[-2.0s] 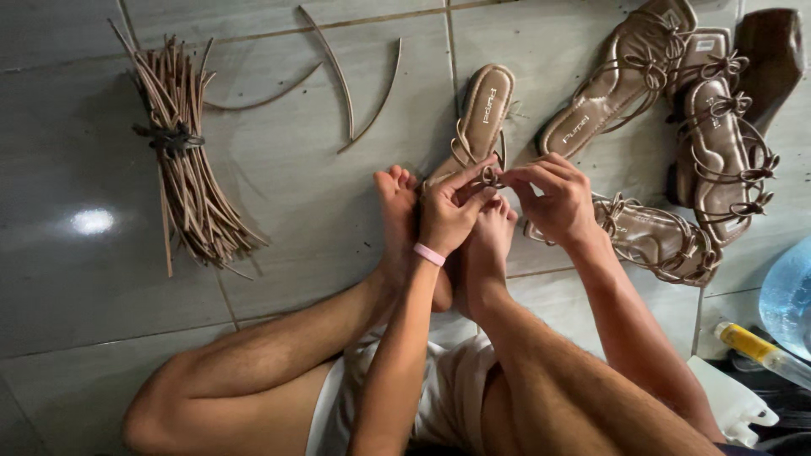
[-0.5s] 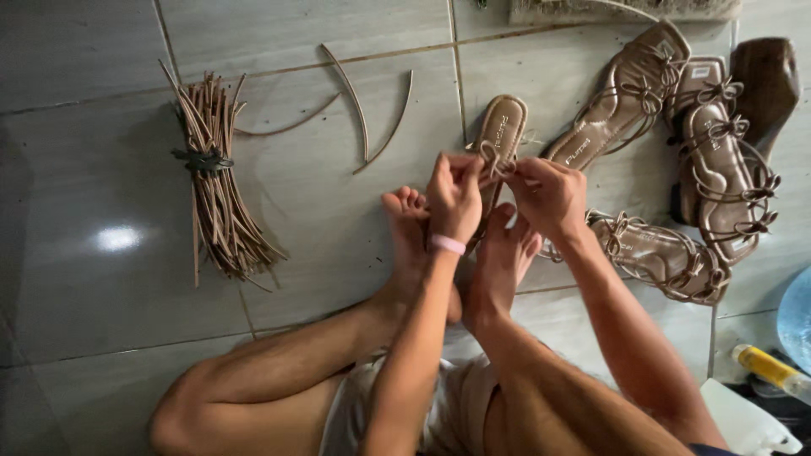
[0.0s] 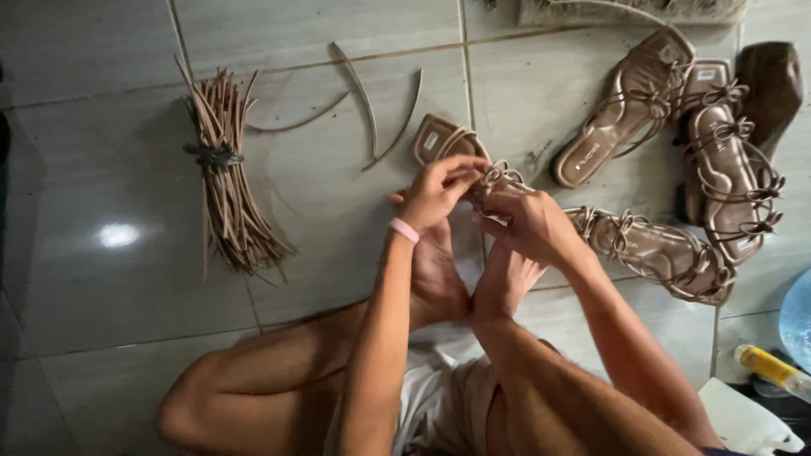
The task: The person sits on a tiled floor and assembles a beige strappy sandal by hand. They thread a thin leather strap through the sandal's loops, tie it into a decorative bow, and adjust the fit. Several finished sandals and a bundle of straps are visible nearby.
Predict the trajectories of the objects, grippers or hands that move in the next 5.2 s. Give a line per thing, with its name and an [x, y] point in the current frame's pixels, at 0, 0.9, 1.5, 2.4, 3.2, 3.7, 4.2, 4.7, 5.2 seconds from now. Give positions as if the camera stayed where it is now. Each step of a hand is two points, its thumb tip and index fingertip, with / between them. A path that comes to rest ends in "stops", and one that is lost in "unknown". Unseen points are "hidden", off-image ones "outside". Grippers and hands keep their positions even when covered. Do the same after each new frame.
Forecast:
beige strappy sandal: [474, 171] [455, 181] [443, 172] [447, 177] [441, 175] [439, 172] stops
left hand: [481, 173]/[489, 161] [466, 186]/[467, 185] [447, 182]/[442, 189] [464, 197]/[462, 179] [470, 193]/[469, 180] [463, 190]/[460, 179] [467, 205]/[458, 180] [480, 202]/[464, 169] [469, 193]/[466, 178]
right hand: [482, 219]/[483, 204] [492, 200]/[496, 182] [455, 199]/[453, 180] [477, 191]/[476, 197] [481, 195]/[476, 197] [475, 195]/[472, 189] [473, 188]/[473, 206] [478, 180]/[471, 195] [478, 189]/[475, 201]

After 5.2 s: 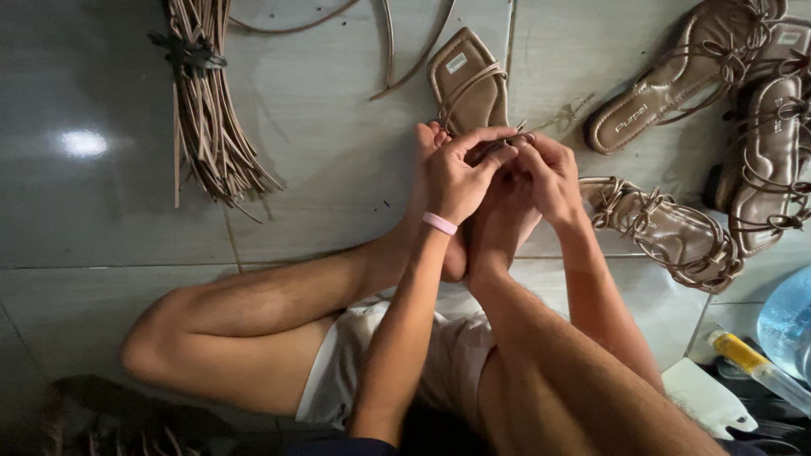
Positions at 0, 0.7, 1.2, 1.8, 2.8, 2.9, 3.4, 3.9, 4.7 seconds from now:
left hand: [514, 151]/[513, 131] [505, 150]/[507, 137] [513, 162]/[512, 128] [515, 154]/[510, 135] [492, 138]/[494, 131] [495, 140]/[490, 138] [495, 127]/[481, 138] [483, 132]/[478, 136] [491, 125]/[484, 133]
right hand: [521, 145]/[513, 159] [519, 150]/[525, 162] [517, 145]/[510, 153] [522, 151]/[516, 164] [528, 155]/[533, 134] [528, 152]/[537, 123] [500, 149]/[505, 133] [501, 151]/[504, 129] [496, 145]/[503, 129]

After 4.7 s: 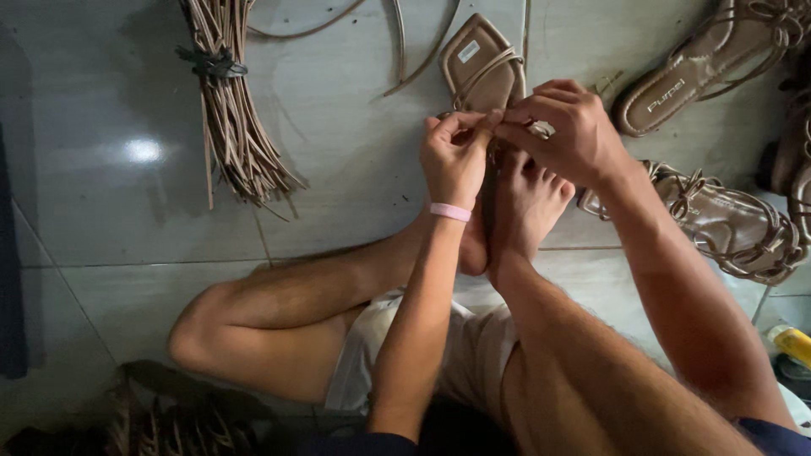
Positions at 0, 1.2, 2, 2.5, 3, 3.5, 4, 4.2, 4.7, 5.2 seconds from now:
left hand: [497, 112]/[491, 121] [491, 157]/[482, 122] [515, 156]/[502, 112] [522, 130]/[516, 104] [522, 133]/[518, 123] [531, 138]/[523, 139] [500, 168]/[486, 130] [504, 158]/[485, 128] [502, 154]/[483, 115] [505, 153]/[489, 116]
right hand: [502, 133]/[508, 117] [536, 123]/[520, 106] [534, 124]/[520, 119] [533, 120]/[522, 114] [532, 122]/[525, 120] [530, 119]/[524, 118] [556, 123]/[553, 105] [545, 139]/[548, 129] [549, 115]/[542, 118] [538, 129]/[538, 118]

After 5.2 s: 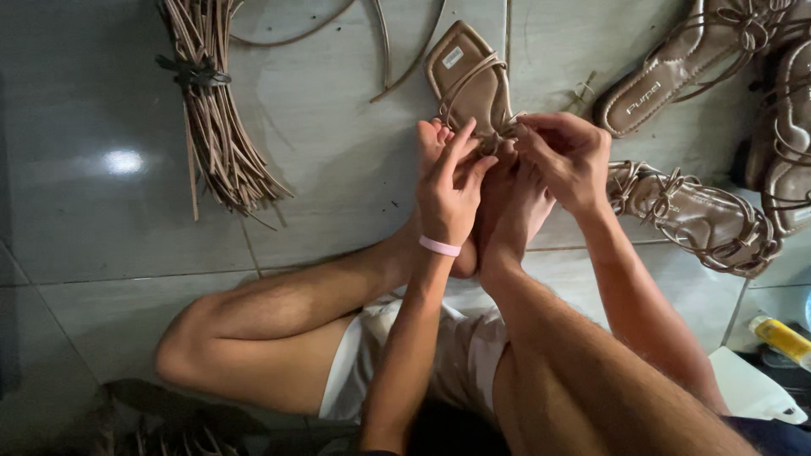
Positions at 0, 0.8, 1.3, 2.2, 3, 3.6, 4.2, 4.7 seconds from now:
beige strappy sandal: [479, 106] [480, 106] [483, 105] [484, 105] [483, 102] [482, 102] [477, 109] [442, 114]
left hand: [491, 157]/[474, 121] [495, 162]/[481, 124] [515, 166]/[498, 120] [487, 156]/[482, 121] [497, 159]/[489, 123] [479, 146]/[474, 114] [436, 177]/[422, 156] [319, 107]/[292, 101]
right hand: [523, 132]/[522, 122] [523, 130]/[518, 112] [521, 130]/[528, 123] [548, 123]/[537, 112] [526, 133]/[521, 123] [536, 123]/[533, 109] [511, 141]/[517, 108] [481, 132]/[481, 109]

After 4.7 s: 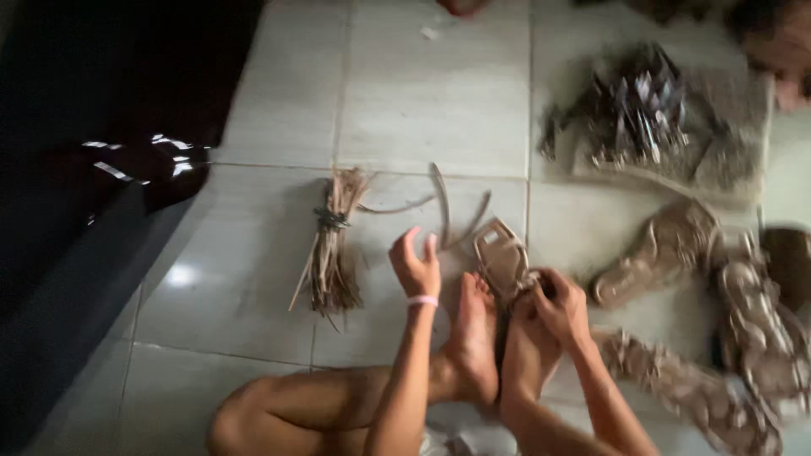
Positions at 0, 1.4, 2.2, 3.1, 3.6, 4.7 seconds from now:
beige strappy sandal: [508, 269] [537, 236] [539, 251] stops
tied bundle of beige straps: [335, 238] [390, 281] [397, 307] [430, 307] [404, 261] [404, 261]
few thin beige straps: hidden [363, 307] [370, 278] [308, 243] [511, 273] [487, 273]
left hand: [429, 240]/[415, 232] [348, 305]/[343, 300] [370, 355]/[385, 344] [241, 315]/[233, 310] [472, 301]/[475, 292] [494, 291]/[496, 281]
right hand: [535, 287]/[538, 272] [564, 262]/[570, 243] [473, 294]/[460, 252] [424, 280]/[436, 243] [526, 271]/[509, 265] [509, 305]/[504, 311]

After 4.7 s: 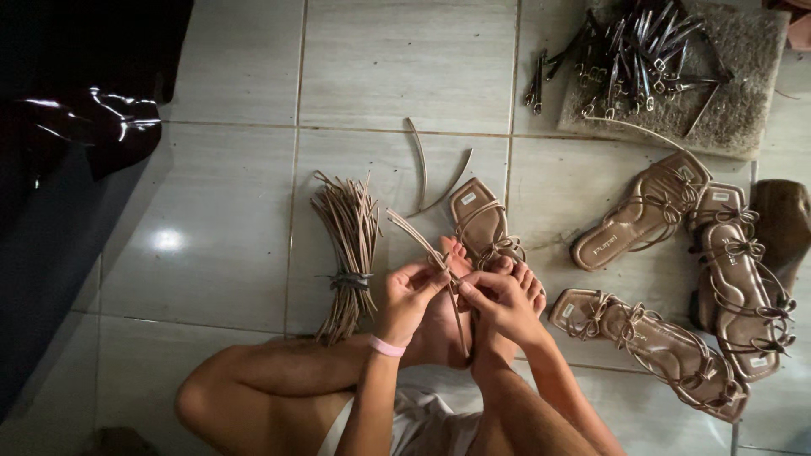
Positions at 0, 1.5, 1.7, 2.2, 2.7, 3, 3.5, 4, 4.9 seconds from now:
few thin beige straps: [437, 260] [444, 285] [443, 288] [445, 283] [441, 282] [445, 286] [435, 292] [430, 284] [365, 279]
thin beige strap: hidden hidden hidden hidden hidden hidden hidden [503, 290] [587, 290]
left hand: [445, 277]/[447, 266] [467, 304]/[462, 287] [468, 303]/[461, 288] [470, 292]/[466, 278] [461, 299]/[454, 282] [470, 299]/[462, 286] [464, 300]/[450, 284] [453, 297]/[438, 277] [356, 283]/[358, 275]
right hand: [463, 289]/[459, 295] [480, 298]/[480, 288] [484, 294]/[483, 291] [493, 282]/[490, 282] [481, 299]/[481, 282] [484, 292]/[484, 288] [524, 277]/[514, 278] [534, 283]/[529, 285] [619, 268]/[610, 268]

